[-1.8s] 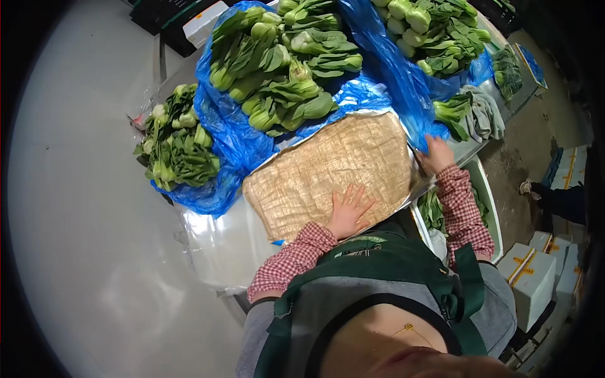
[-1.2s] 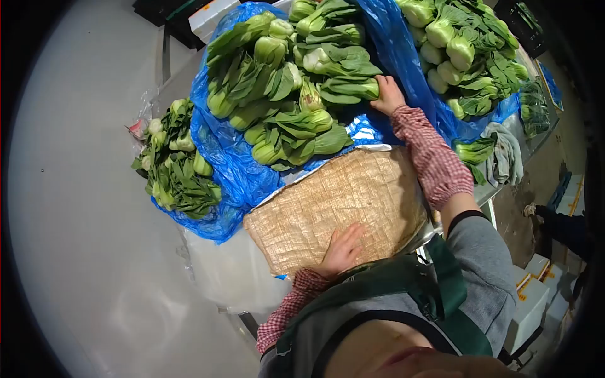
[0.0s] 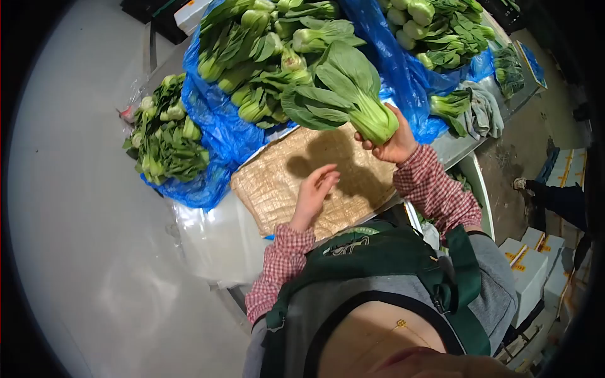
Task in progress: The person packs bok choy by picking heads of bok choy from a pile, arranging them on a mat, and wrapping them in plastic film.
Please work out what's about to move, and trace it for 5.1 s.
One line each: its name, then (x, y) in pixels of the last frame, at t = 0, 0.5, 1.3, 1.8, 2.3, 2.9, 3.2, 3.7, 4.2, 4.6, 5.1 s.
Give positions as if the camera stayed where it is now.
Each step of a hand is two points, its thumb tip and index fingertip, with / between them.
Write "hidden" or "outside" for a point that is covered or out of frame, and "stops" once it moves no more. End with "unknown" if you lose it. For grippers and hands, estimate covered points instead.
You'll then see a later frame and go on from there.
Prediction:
bok choy head: (348, 99) (304, 168) (330, 173) (353, 160) (319, 192) (292, 176) (293, 173) (291, 182) stops
bok choy head: (323, 36) (323, 36) (323, 36) (323, 36) (323, 36) (318, 35) (322, 13) (332, 128) (344, 194) (377, 197) (403, 185)
left hand: (333, 177)/(333, 165) (302, 175)/(317, 163) (326, 166)/(350, 164) (333, 208)/(318, 178) (319, 182)/(302, 157) (286, 163)/(265, 159) (286, 163)/(265, 158) (268, 137)/(271, 129) (327, 164)/(355, 168) (371, 169)/(388, 163) (402, 160)/(397, 150)
right hand: (386, 102)/(353, 112) (340, 178)/(344, 164) (451, 227)/(451, 210) (368, 199)/(382, 153) (327, 170)/(305, 141) (313, 48)/(292, 30) (323, 28)/outside (356, 98)/(315, 91) (357, 171)/(328, 149) (419, 136)/(415, 131) (446, 175)/(433, 159)

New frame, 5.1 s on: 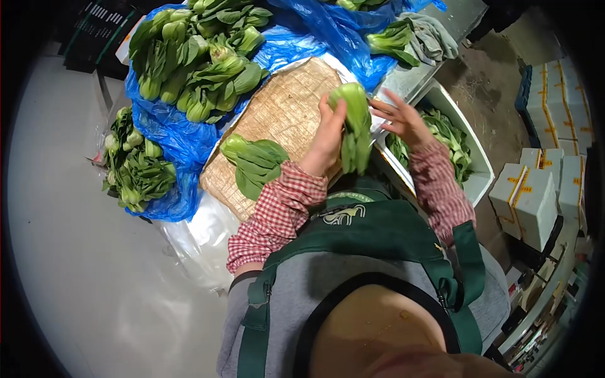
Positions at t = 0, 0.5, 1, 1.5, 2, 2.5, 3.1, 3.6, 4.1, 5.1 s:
bok choy head: (253, 163) (253, 163) (248, 156) (242, 158) stops
bok choy head: (354, 125) (356, 123) (258, 131) (265, 128) stops
bok choy head: outside outside outside outside outside outside (257, 120) (295, 160) (314, 142) (340, 145)
left hand: (338, 98)/(336, 92) (220, 159)/(215, 153) (243, 145)/(218, 148) (265, 132)/(244, 116) (271, 141)/(256, 127) (269, 138)/(252, 122) (205, 110)/(221, 95) (265, 125)/(289, 118) (296, 106)/(297, 97) (314, 111)/(287, 98)
right hand: (399, 100)/(383, 92) (354, 92)/(322, 100) (249, 135)/(246, 100) (260, 118)/(260, 94) outside/(189, 3) outside (238, 77)/(223, 93) (286, 125)/(261, 117) (437, 98)/(429, 97) (320, 100)/(303, 115)

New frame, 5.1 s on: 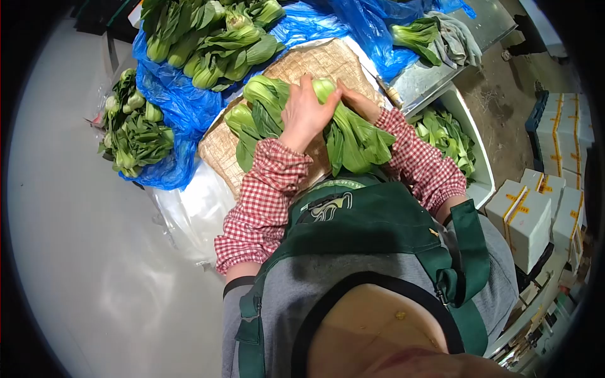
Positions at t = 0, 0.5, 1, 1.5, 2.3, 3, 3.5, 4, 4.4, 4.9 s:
bok choy head: (350, 130) (378, 135) (438, 154) (470, 144) (436, 105) (389, 102) (373, 106) (360, 123) (360, 113) (346, 97)
torn bok choy leaf: hidden hidden hidden hidden hidden hidden hidden (466, 88) (438, 150) hidden
left hand: (329, 91)/(302, 74) (361, 100)/(351, 86) (378, 92)/(383, 103) (451, 111)/(449, 86) (410, 69)/(424, 72) (349, 54)/(376, 60) (364, 71)/(372, 69) (374, 125)/(371, 108) (316, 61)/(352, 63) (300, 108)/(285, 97)
right hand: (337, 81)/(316, 95) (362, 87)/(344, 103) (422, 115)/(408, 120) (483, 121)/(459, 108) (436, 108)/(456, 74) (449, 97)/(441, 85) (377, 100)/(374, 60) (445, 104)/(438, 93) (444, 157)/(442, 139) (335, 97)/(339, 62)

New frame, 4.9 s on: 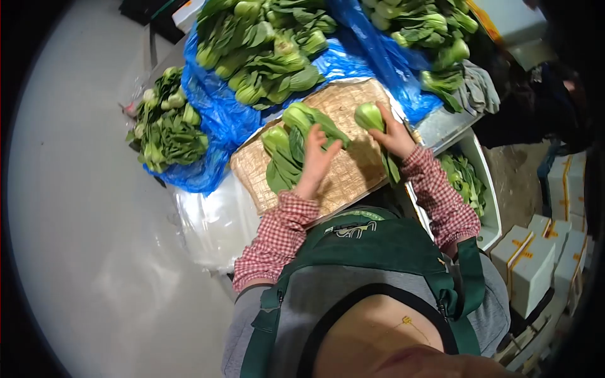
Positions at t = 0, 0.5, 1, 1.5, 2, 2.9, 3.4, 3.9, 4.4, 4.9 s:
bok choy head: (377, 134) (312, 125) (331, 113) stops
large bok choy head: hidden (289, 1) (289, 1) (289, 1) (289, 1) (279, 5) (318, 13) (322, 114) (351, 151) (357, 168)
blue plastic bag of bok choy: (260, 61) (260, 61) (260, 61) (251, 54) (245, 55) (241, 61) stops
left hand: (337, 139)/(324, 126) (281, 127)/(268, 109) (176, 34)/(170, 43) (181, 43)/(179, 47) (166, 51)/(165, 55) (159, 66)/(149, 56) (284, 102)/(278, 93) (329, 141)/(274, 123) (333, 141)/(309, 111) (342, 125)/(368, 111)
right hand: (368, 133)/(375, 102) (313, 116)/(314, 99) (330, 49)/(334, 39) (314, 48)/(311, 34) (300, 58)/(300, 42) (306, 8)/outside (329, 38)/(298, 33) (316, 126)/(299, 125) (346, 138)/(331, 103) (453, 106)/(436, 98)

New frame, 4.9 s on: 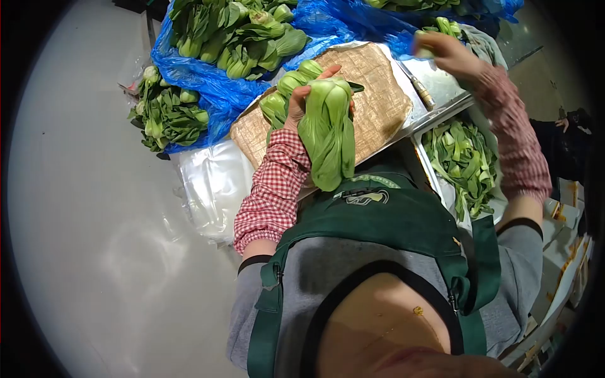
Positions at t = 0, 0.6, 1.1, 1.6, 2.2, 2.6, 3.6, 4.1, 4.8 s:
large bok choy head: (328, 128) (345, 114) (341, 127) (349, 122) (368, 123) (375, 122) (402, 123) (382, 117) (469, 127)
knife with wooden handle: (419, 90) (419, 90) (419, 90) (419, 90) (419, 90) (419, 90) (419, 90) (418, 80) (477, 133)
left hand: (310, 86)/(343, 71) (303, 73)/(338, 56) (340, 85)/(346, 82) (352, 80)/(365, 85) (360, 89)/(381, 91) (365, 90)/(388, 83) (389, 98)/(377, 78) (377, 90)/(393, 87) (470, 137)/(477, 120)
right hand: (439, 61)/(417, 52) (354, 99)/(353, 67) (351, 96)/(340, 72) (454, 93)/(438, 79) (383, 84)/(375, 64) (416, 79)/(407, 87) (409, 89)/(385, 87) (423, 89)/(428, 84) (488, 158)/(497, 149)

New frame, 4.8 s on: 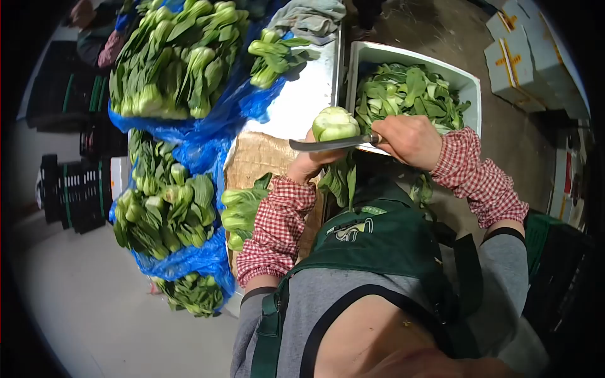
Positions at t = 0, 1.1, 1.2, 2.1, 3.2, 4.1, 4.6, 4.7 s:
large bok choy head: (337, 146) (315, 149) (295, 158) (438, 109) (388, 117) (369, 137) (355, 145) (339, 149)
knife with wooden handle: (348, 142) (336, 87) (299, 102) (292, 117) stops
left hand: (346, 154)/(342, 119) (268, 117)/(320, 94) (249, 133)/(292, 102) (405, 73)/(386, 64) (376, 76)/(380, 74) (349, 94)/(381, 94) (341, 104)/(359, 99) (311, 117)/(325, 106)
right hand: (383, 143)/(380, 126) (361, 93)/(342, 79) (321, 105)/(302, 95) (452, 86)/(427, 81) (389, 101)/(397, 72) (383, 109)/(374, 78) (416, 87)/(413, 73) (396, 90)/(393, 73)

